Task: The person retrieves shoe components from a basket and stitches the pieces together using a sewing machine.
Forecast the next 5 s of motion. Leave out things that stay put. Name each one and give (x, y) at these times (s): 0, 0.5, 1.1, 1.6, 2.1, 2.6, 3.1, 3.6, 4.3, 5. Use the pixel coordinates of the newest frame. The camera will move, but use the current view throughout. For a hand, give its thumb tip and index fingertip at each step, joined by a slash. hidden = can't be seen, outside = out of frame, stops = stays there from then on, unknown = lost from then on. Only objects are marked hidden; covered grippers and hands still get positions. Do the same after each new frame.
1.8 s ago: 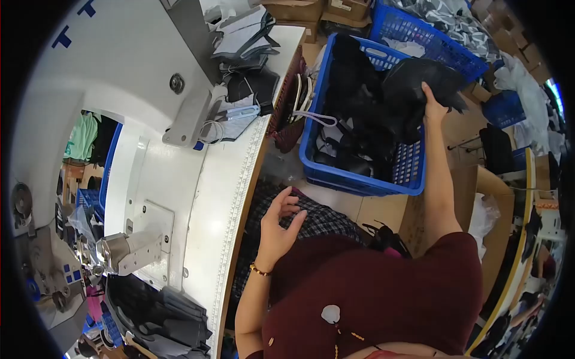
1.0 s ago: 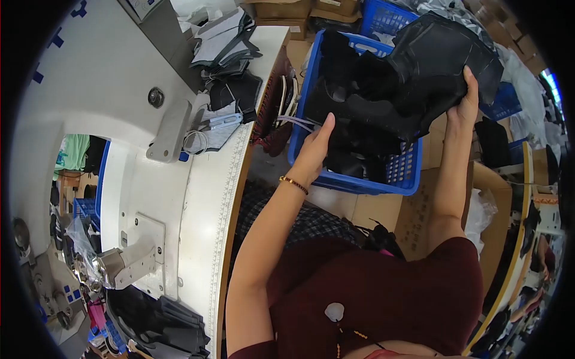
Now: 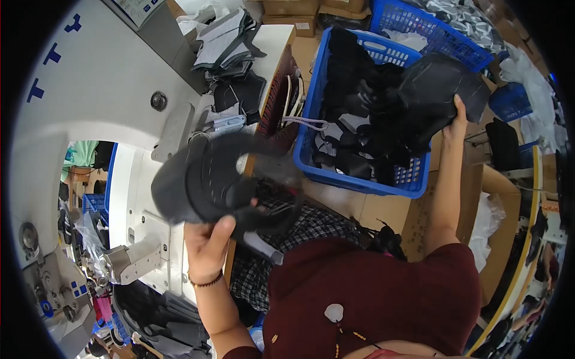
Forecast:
stack of black shoe uppers: (431, 97) (450, 88) (176, 185) (198, 189) (214, 174) (206, 189) stops
black shoe upper with strap: (211, 180) (185, 265) (163, 351) (154, 347) (142, 333) (93, 217) (102, 232) (119, 246) (122, 267) (123, 311)
left hand: (229, 219)/(225, 186) (222, 309)/(212, 288) outside/(171, 351) (186, 358)/(167, 340) (175, 347)/(159, 330) (111, 217)/(108, 207) (111, 227)/(120, 222) (183, 273)/(170, 252) (179, 304)/(153, 289) (110, 286)/(118, 281)
right hand: (455, 93)/(450, 86) (501, 85)/(487, 65) (102, 262)/(99, 229) (107, 198)/(113, 181) (110, 169)/(116, 148) (91, 204)/(84, 177) (87, 212)/(94, 193) (87, 207)/(82, 197) (105, 246)/(99, 238) (124, 300)/(124, 301)

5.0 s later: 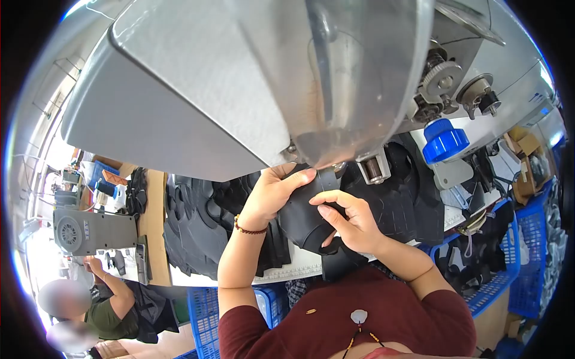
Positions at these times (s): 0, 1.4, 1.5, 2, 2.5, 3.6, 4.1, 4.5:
black shoe upper with strap: (307, 215) (307, 208) (307, 206) (294, 203) (297, 202) (299, 183) (298, 182) (323, 181)
left hand: (311, 173)/(314, 176) (307, 186)/(308, 173) (306, 184)/(307, 169) (289, 168)/(291, 154) (282, 159)/(287, 154) (311, 179)/(315, 182) (310, 181)/(315, 187) (307, 176)/(313, 179)
right hand: (325, 210)/(310, 204) (321, 227)/(312, 220) (321, 223)/(312, 216) (315, 199)/(305, 192) (318, 199)/(315, 187) (340, 180)/(339, 170) (341, 180)/(339, 170) (343, 172)/(339, 167)

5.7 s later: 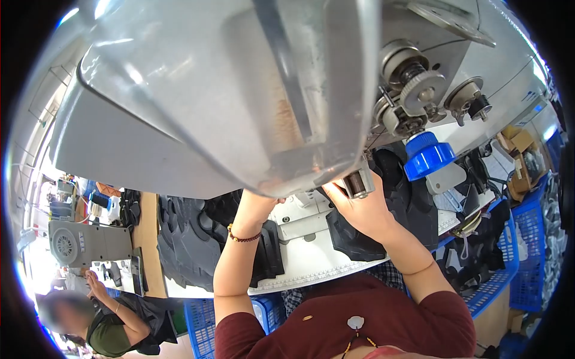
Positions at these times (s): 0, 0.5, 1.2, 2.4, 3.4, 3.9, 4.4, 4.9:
black shoe upper with strap: hidden hidden (322, 220) (308, 218) (307, 218) (302, 214) (299, 216) (288, 207)
left hand: (284, 174)/(287, 187) (274, 167)/(276, 168) (338, 223)/(345, 218) (296, 188)/(301, 178) (302, 194)/(299, 176) (297, 187)/(297, 174) (299, 192)/(295, 176) (291, 183)/(289, 159)
right hand: (329, 187)/(326, 177) (330, 178)/(327, 168) (345, 150)/(336, 142) (331, 193)/(327, 184) (334, 198)/(328, 188) (332, 190)/(328, 182) (334, 198)/(327, 189) (336, 196)/(319, 183)

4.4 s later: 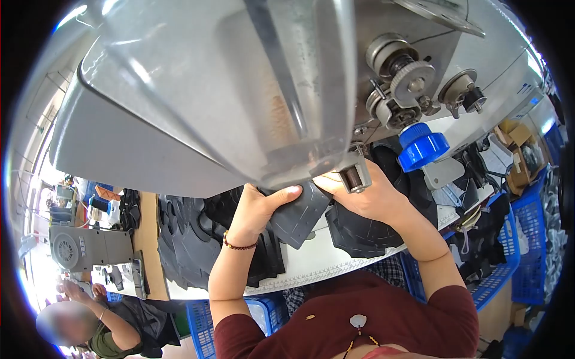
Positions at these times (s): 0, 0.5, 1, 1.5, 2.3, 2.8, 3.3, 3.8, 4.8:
black shoe upper with strap: (298, 214) (287, 205) (283, 201) (290, 199) (290, 193) (294, 188) hidden hidden (196, 257)
left hand: (298, 190)/(294, 174) (290, 181)/(287, 157) (278, 175)/(275, 150) (282, 186)/(280, 168) (292, 193)/(283, 176) (280, 175)/(274, 158) (259, 157)/(261, 149) (219, 123)/(226, 113) (187, 268)/(163, 266)
right hand: (333, 195)/(325, 186) (334, 193)/(317, 180) (322, 187)/(328, 176) (320, 192)/(333, 179) (332, 216)/(328, 207) (326, 196)/(324, 184) (318, 185)/(328, 182) (323, 187)/(328, 179) (371, 180)/(369, 164)

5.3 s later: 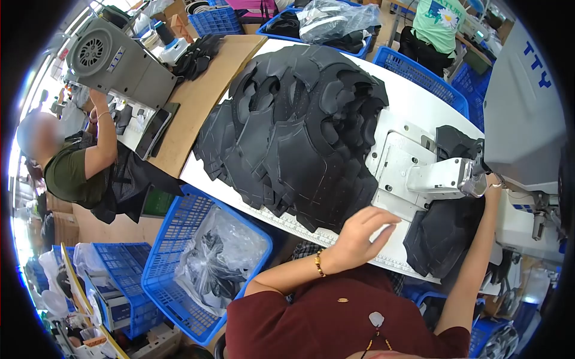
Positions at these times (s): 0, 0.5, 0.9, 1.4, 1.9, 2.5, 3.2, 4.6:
black shoe upper with strap: (447, 224) (453, 231) (437, 238) (407, 213) (405, 201) (401, 198) (400, 192) (414, 190)
left hand: (391, 227)/(396, 220) (402, 237)/(408, 226) (457, 226)/(456, 217) (470, 197)/(467, 204) (469, 183)/(467, 178) (460, 181)/(460, 169) (460, 190)/(455, 169) (455, 177)/(455, 172)
right hand: (479, 175)/(484, 171) (516, 185)/(519, 182) (434, 259)/(445, 255) (459, 240)/(460, 228) (464, 225)/(462, 214) (464, 224)/(461, 215) (458, 223)/(454, 212) (474, 212)/(472, 203)

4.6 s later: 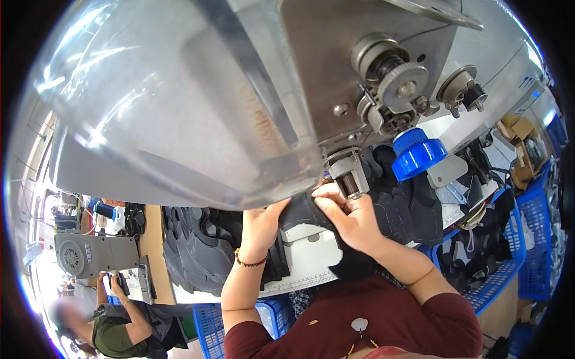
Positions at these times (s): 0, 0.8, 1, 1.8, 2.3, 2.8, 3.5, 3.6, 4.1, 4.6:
black shoe upper with strap: (301, 208) (287, 199) (285, 198) (307, 191) (306, 188) (306, 189) (309, 184) (311, 183) (309, 185) (325, 233)
left hand: (284, 191)/(286, 185) (303, 194)/(302, 197) (299, 189)/(301, 191) (299, 185)/(303, 196) (295, 190)/(303, 202) (291, 183)/(296, 195) (280, 173)/(286, 180) (279, 174)/(284, 179) (293, 187)/(302, 201) (314, 209)/(320, 211)
right hand: (320, 203)/(316, 196) (328, 184)/(328, 177) (327, 180)/(326, 171) (324, 190)/(323, 180) (328, 189)/(325, 178) (327, 188)/(329, 180) (323, 173)/(321, 166) (324, 172)/(319, 165) (328, 179)/(328, 171) (347, 193)/(327, 185)

